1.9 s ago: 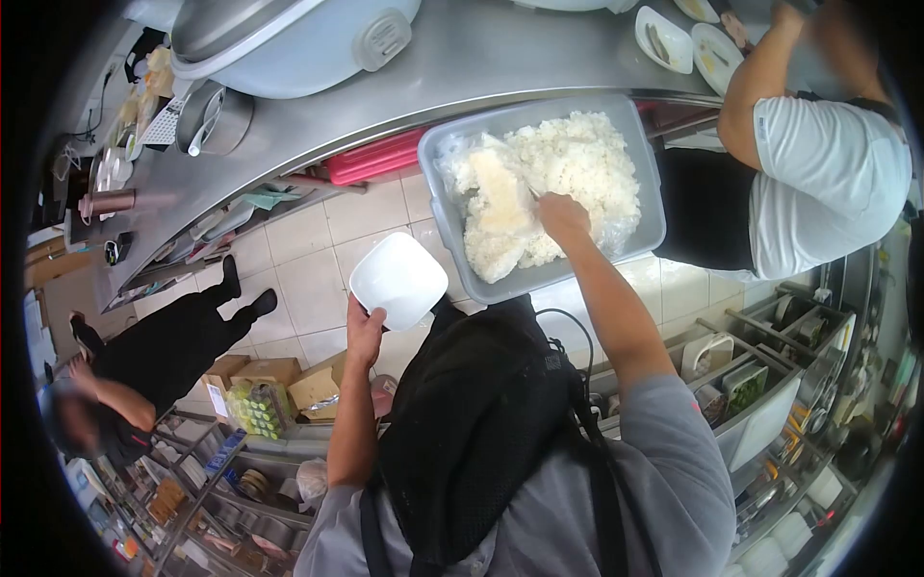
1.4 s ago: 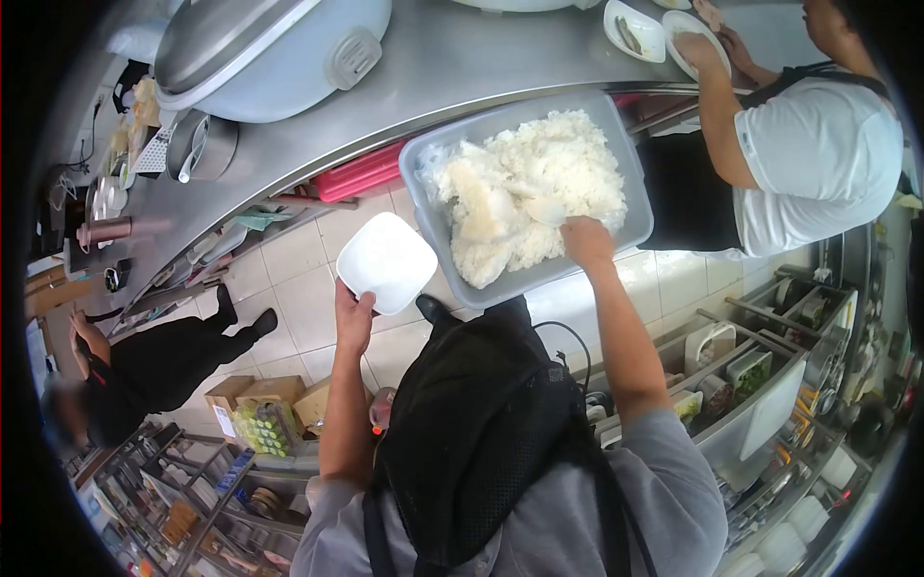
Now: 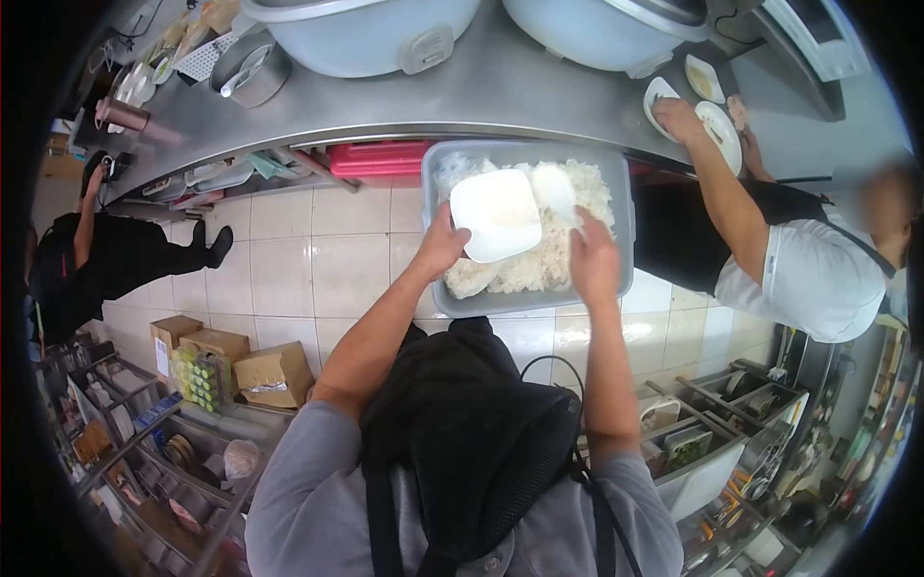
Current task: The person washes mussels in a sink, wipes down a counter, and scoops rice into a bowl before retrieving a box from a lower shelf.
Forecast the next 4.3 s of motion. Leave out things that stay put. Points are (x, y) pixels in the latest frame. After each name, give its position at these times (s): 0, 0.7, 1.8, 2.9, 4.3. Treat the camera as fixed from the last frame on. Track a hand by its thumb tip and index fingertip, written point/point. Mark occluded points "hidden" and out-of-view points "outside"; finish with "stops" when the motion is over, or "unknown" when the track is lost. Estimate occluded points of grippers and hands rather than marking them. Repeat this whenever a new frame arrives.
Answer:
white square bowl: (495, 215) (426, 242) (456, 214) (500, 226) (463, 560)
white rice paddle: (557, 192) (568, 200) (572, 214) (594, 217) hidden
left hand: (466, 235)/(465, 203) (401, 270)/(394, 239) (430, 240)/(423, 213) (473, 249)/(467, 215) (465, 530)/(439, 539)
right hand: (578, 232)/(580, 210) (579, 218)/(577, 202) (588, 237)/(588, 223) (598, 260)/(602, 238) (416, 464)/(401, 465)

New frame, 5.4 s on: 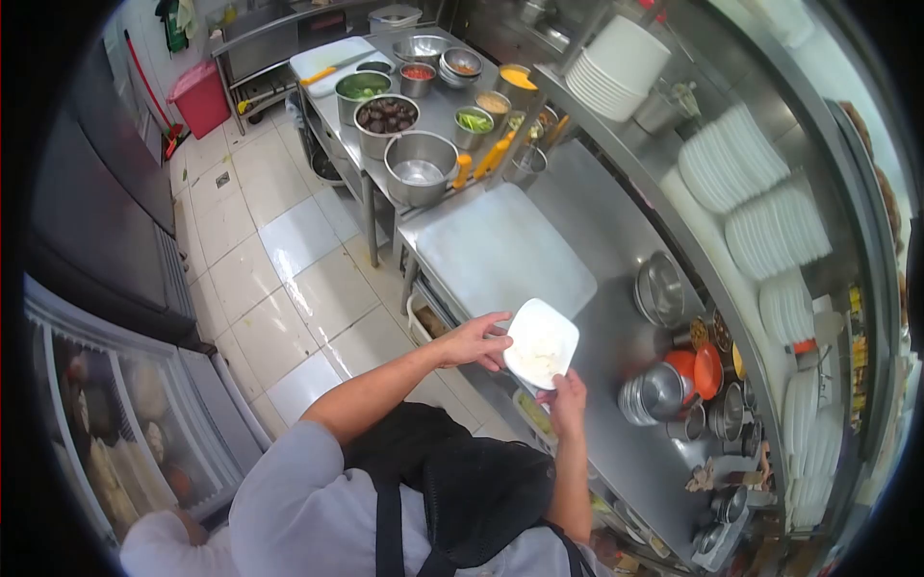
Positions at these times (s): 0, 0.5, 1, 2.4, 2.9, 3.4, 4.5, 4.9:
white square bowl: (540, 343) (596, 222) (587, 212) hidden hidden hidden hidden hidden
left hand: (508, 344)/(513, 322) (276, 289)/(273, 293) (233, 298)/(232, 301) (220, 96)/(220, 97) (267, 10)/(268, 11) outside/(225, 0) (241, 2)/(245, 2) (248, 4)/(250, 5)
right hand: (558, 374)/(552, 368) (593, 244)/(594, 240) (568, 264)/(563, 269) outside (334, 3)/(332, 5) outside (241, 4)/(243, 6) (253, 2)/(253, 4)

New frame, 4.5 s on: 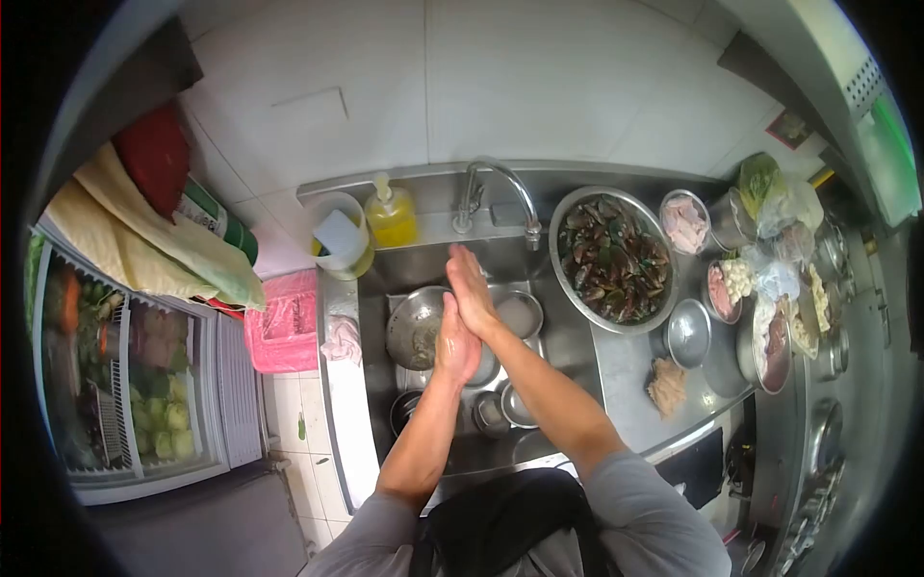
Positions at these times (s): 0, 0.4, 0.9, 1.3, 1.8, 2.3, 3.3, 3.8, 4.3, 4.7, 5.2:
curved chrome faucet: (501, 176) (501, 176) (502, 175) (488, 201) stops
left hand: (437, 295)/(456, 270) (468, 303)/(473, 303) (495, 246)/(497, 234) (494, 209)/(506, 225) (473, 287)/(462, 281) (491, 292)/(487, 282) (488, 270)/(507, 279) (489, 289)/(485, 273) (482, 280)/(494, 281) (483, 301)/(495, 295) (490, 288)/(489, 279)
right hand: (439, 283)/(443, 260) (480, 216)/(481, 213) (478, 191)/(482, 188) (496, 267)/(493, 264) (463, 290)/(451, 285) (500, 265)/(486, 270) (475, 278)/(462, 279) (491, 265)/(477, 264) (482, 274)/(474, 276) (484, 277)/(477, 274) (463, 267)/(468, 272)

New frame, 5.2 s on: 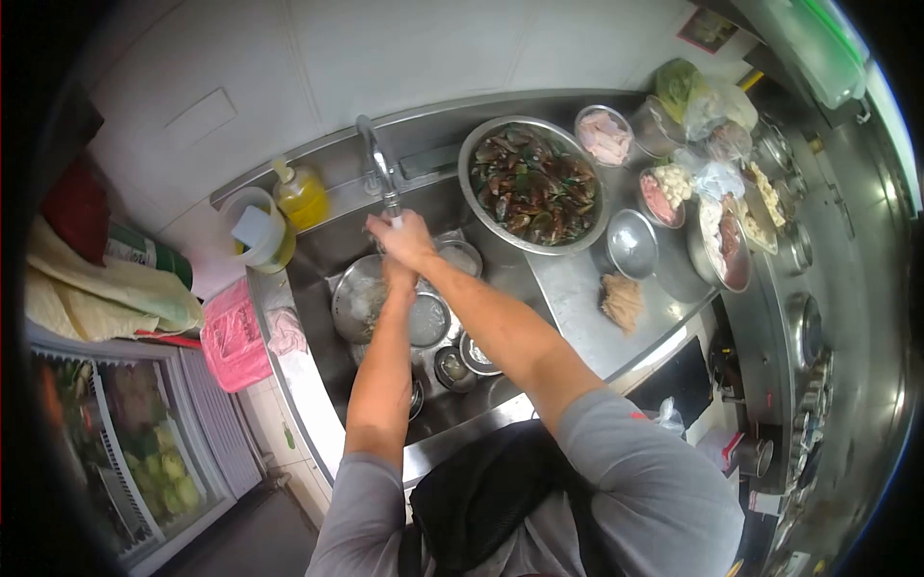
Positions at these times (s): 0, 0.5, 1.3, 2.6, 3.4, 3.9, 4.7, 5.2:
left hand: (411, 240)/(410, 232) (401, 232)/(401, 231) (401, 225)/(402, 221) (409, 201)/(389, 193) (780, 289)/(778, 284) (787, 357)/(784, 358) (768, 406)/(765, 405) (778, 482)/(774, 483)
right hand: (374, 224)/(381, 229) (377, 210)/(376, 216) (385, 231)/(389, 221) (682, 420)/(685, 422) (772, 445)/(768, 449) (770, 454)/(766, 456) (746, 487)/(743, 485) (743, 510)/(741, 508)

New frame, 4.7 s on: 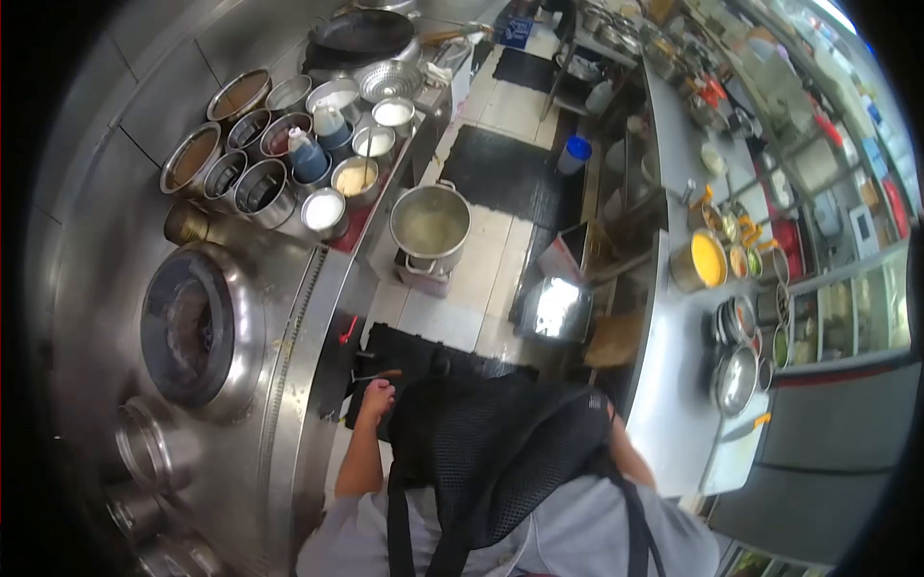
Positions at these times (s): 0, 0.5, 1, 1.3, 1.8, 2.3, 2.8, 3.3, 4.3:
left hand: (395, 389)/(391, 384) (500, 213)/(497, 206) (532, 125)/(531, 131) (537, 112)/(532, 113) (587, 106)/(587, 108) (573, 89)/(569, 94) (575, 89)/(579, 96) (588, 131)/(590, 131) (559, 175)/(561, 180)
right hand: (585, 381)/(583, 387) (601, 306)/(597, 315) (633, 169)/(626, 173) (602, 192)/(596, 193) (594, 184)/(592, 186) (572, 108)/(571, 114) (575, 131)/(572, 139) (597, 158)/(597, 169) (605, 185)/(604, 194)

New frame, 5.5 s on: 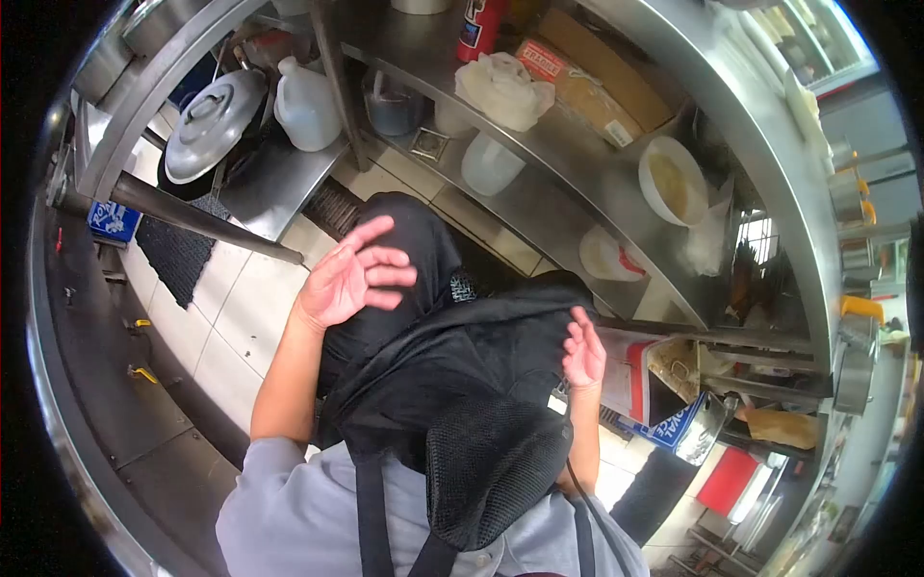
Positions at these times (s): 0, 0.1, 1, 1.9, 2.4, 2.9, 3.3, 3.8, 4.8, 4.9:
black smartphone: hidden hidden hidden (615, 36) (608, 39) (600, 43) (594, 46) (406, 20) outside (471, 35)
left hand: (358, 251)/(390, 232) (337, 245)/(378, 235) (384, 236)/(370, 230) (590, 91)/(589, 64) (588, 47)/(568, 26) (617, 49)/(601, 17) (602, 87)/(587, 52) (415, 59)/(374, 38) outside (489, 43)/(475, 13)
right hand: (619, 333)/(597, 315) (611, 327)/(595, 316) (575, 401)/(562, 396) (650, 320)/(656, 313) (604, 290)/(612, 284) (605, 290)/(612, 285) (608, 297)/(614, 294) (609, 299)/(615, 297) (653, 173)/(662, 166) (669, 140)/(680, 135)

